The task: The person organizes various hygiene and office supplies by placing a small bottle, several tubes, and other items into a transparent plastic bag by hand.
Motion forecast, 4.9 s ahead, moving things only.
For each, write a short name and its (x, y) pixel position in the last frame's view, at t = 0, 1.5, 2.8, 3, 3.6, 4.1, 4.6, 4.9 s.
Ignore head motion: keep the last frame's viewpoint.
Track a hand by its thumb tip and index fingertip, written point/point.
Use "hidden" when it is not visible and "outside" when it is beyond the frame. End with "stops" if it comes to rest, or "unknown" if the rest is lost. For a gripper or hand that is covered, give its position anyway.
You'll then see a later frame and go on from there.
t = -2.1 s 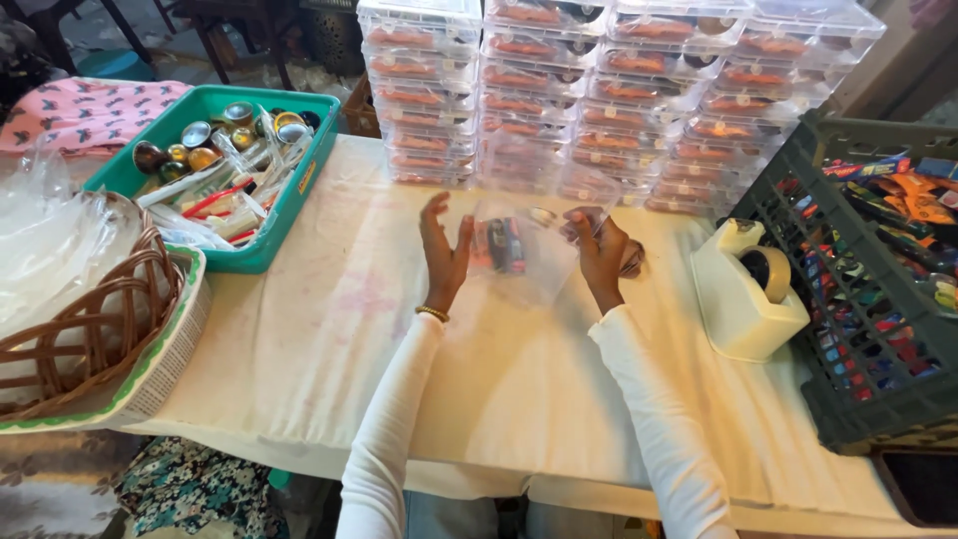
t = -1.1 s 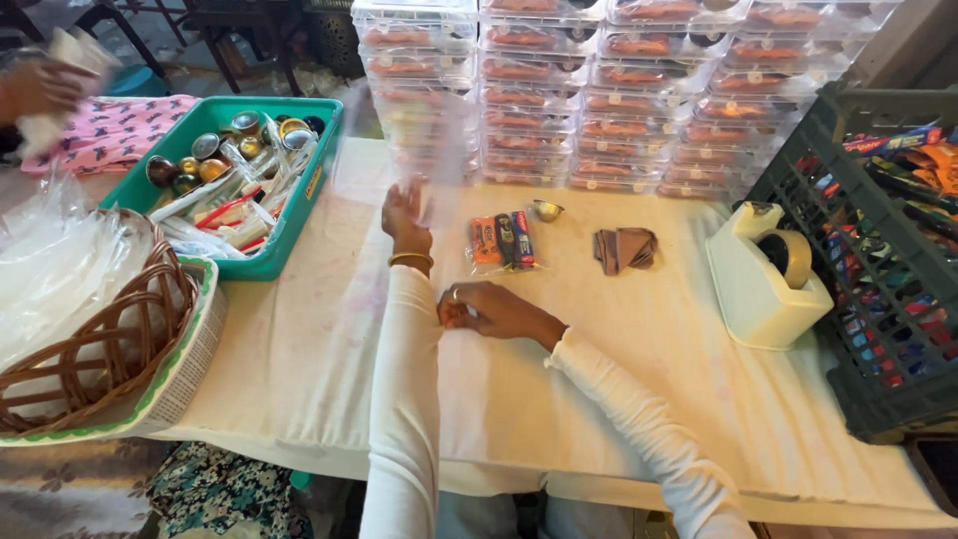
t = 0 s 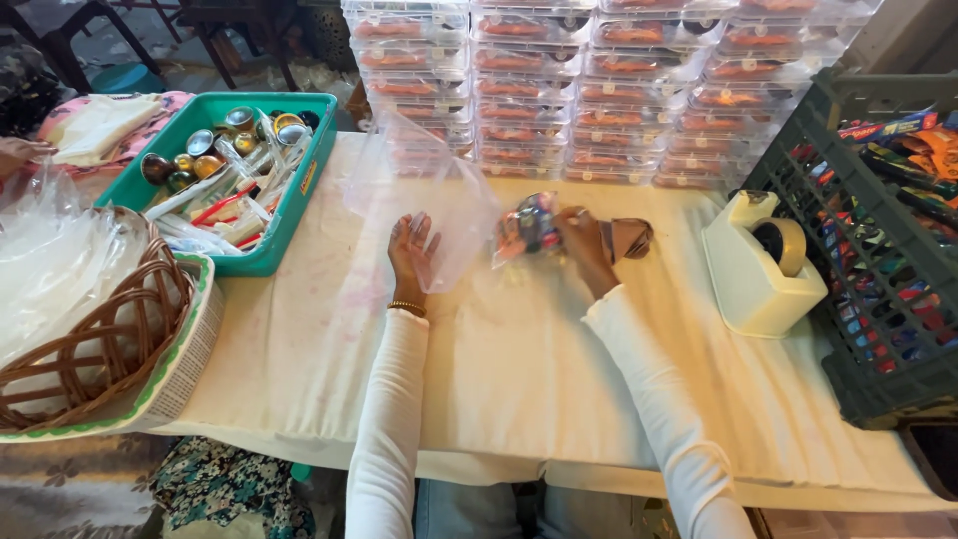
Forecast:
clear plastic hinged box: (428, 207) (477, 239) stops
clear bag of toiletries: (528, 229) (505, 232) (510, 250) (509, 249) (515, 249) (517, 264) stops
left hand: (401, 220)/(407, 216) (474, 229)/(478, 221) (480, 230)/(483, 214) (475, 229)/(478, 215) (450, 219)/(451, 207) (480, 234)/(482, 223) (486, 237)/(485, 233) (473, 237)/(479, 230)
right hand: (554, 220)/(558, 218) (581, 187)/(536, 199) (541, 202)/(547, 197) (538, 213)/(535, 192) (559, 205)/(554, 202) (560, 211)/(553, 206) (550, 216)/(543, 213) (542, 220)/(535, 215)

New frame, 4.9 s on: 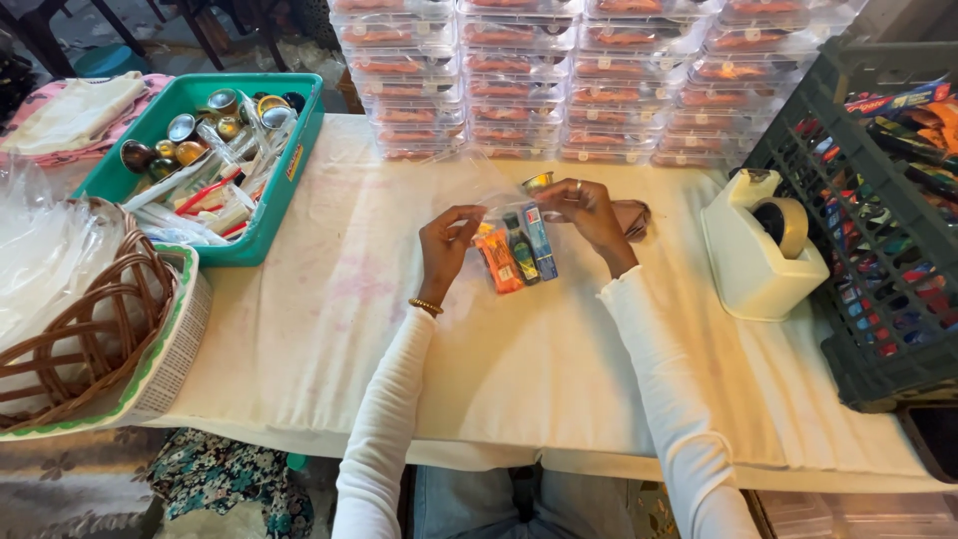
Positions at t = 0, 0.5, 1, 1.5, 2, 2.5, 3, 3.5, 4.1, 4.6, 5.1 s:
clear plastic hinged box: (473, 220) (473, 220) (473, 220) (473, 220) (473, 220) (482, 225) (512, 230) (514, 236) stops
clear bag of toiletries: (516, 247) (519, 247) (526, 247) (526, 239) (540, 257) (568, 256) (596, 178) (529, 197) (504, 231) stops
left hand: (476, 218)/(482, 211) (475, 224)/(482, 220) (489, 220)/(475, 203) (499, 219)/(477, 204) (529, 244)/(517, 228) (545, 254)/(542, 235) (535, 263)/(534, 260) (471, 226)/(453, 207) (458, 221)/(460, 213) (487, 238)/(484, 213) (491, 245)/(482, 216)
right hand: (547, 200)/(540, 194) (559, 210)/(557, 211) (567, 206)/(574, 206) (599, 165)/(592, 142) (519, 207)/(571, 195) (572, 236)/(596, 186) (614, 162)/(659, 108) (561, 177)/(583, 150) (531, 211)/(539, 187) (525, 218)/(536, 193) (522, 225)/(532, 202)

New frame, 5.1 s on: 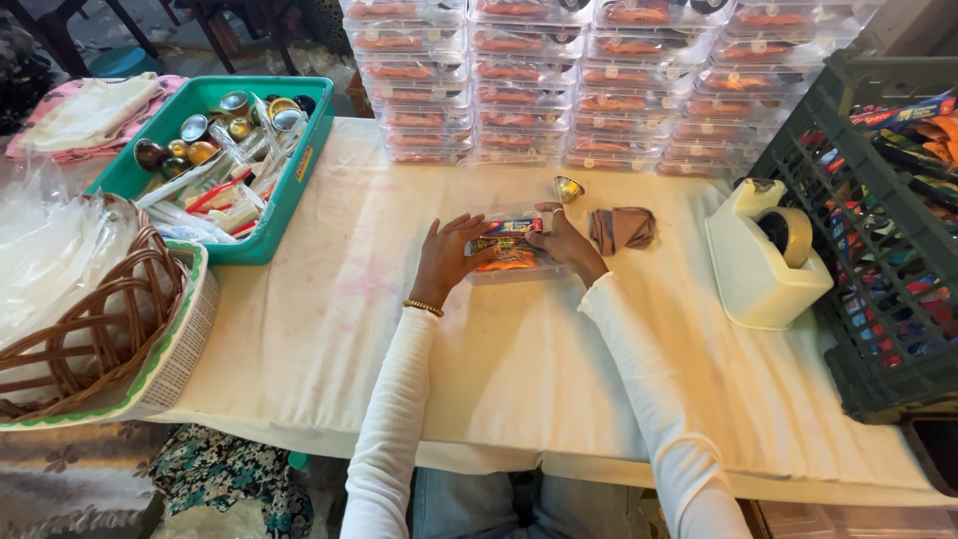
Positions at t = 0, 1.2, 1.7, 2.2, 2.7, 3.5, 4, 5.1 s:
left hand: (496, 252)/(487, 224) (494, 257)/(490, 230) (493, 261)/(486, 232) (489, 236)/(481, 239) (511, 281)/(477, 276) (495, 271)/(466, 263) (484, 251)/(471, 232) (486, 252)/(472, 228)
right hand: (526, 233)/(537, 210) (532, 267)/(521, 222) (535, 272)/(523, 227) (533, 253)/(525, 222) (512, 283)/(508, 274) (523, 272)/(511, 229) (520, 276)/(509, 229) (572, 187)/(579, 180)

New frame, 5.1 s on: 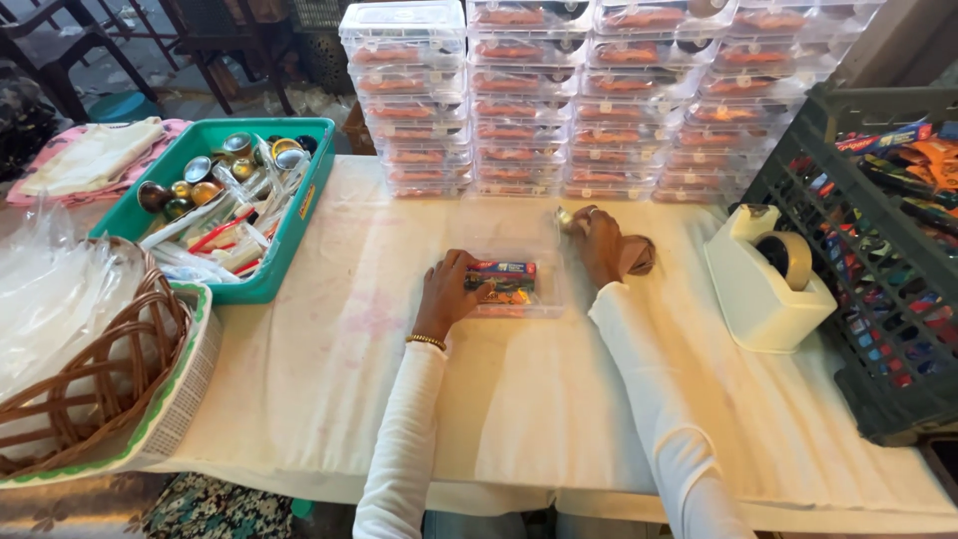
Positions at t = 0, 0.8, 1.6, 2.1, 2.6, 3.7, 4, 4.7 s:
small golden cup: (566, 220) (546, 282) (547, 292) (543, 293) (553, 299) (551, 284) stops
left hand: (490, 288)/(476, 266) (491, 286)/(478, 267) (492, 285)/(478, 264) (517, 285)/(516, 270) (546, 311)/(549, 278) (545, 312)/(552, 280) (542, 305)/(535, 291) (471, 256)/(448, 234)
right hand: (571, 223)/(578, 216) (556, 289)/(560, 280) (557, 303)/(545, 277) (556, 303)/(557, 286) (566, 287)/(559, 269) (573, 221)/(549, 230) (553, 251)/(559, 234) (544, 258)/(549, 234)

